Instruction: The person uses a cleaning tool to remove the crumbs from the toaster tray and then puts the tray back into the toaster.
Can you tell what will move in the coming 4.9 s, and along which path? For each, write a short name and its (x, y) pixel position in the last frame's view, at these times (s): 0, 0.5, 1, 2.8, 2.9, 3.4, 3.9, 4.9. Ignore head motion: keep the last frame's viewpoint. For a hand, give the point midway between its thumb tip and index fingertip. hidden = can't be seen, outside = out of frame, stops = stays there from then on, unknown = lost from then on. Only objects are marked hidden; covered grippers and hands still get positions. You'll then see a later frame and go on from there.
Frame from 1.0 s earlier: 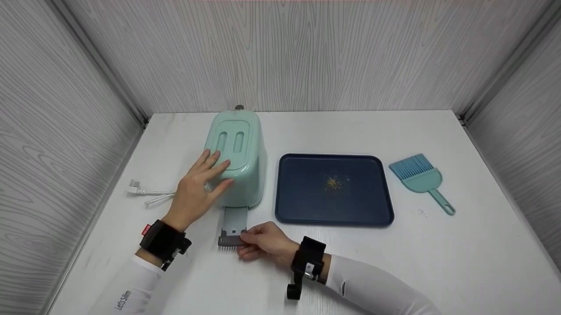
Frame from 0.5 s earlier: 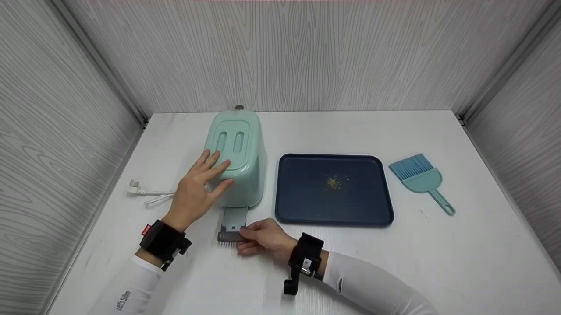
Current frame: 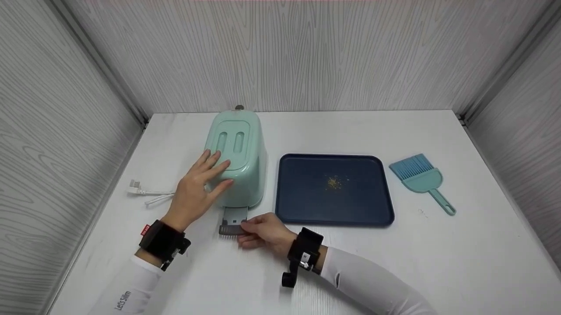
gray toaster crumb tray: (233, 221) (233, 219) (233, 215) (234, 211) stops
right hand: (236, 223) (237, 220) (237, 213) (241, 209) stops

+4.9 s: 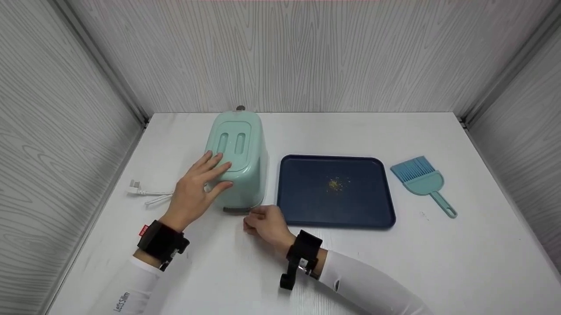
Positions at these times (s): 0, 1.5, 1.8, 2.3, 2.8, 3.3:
right hand: (243, 210) (250, 189) stops

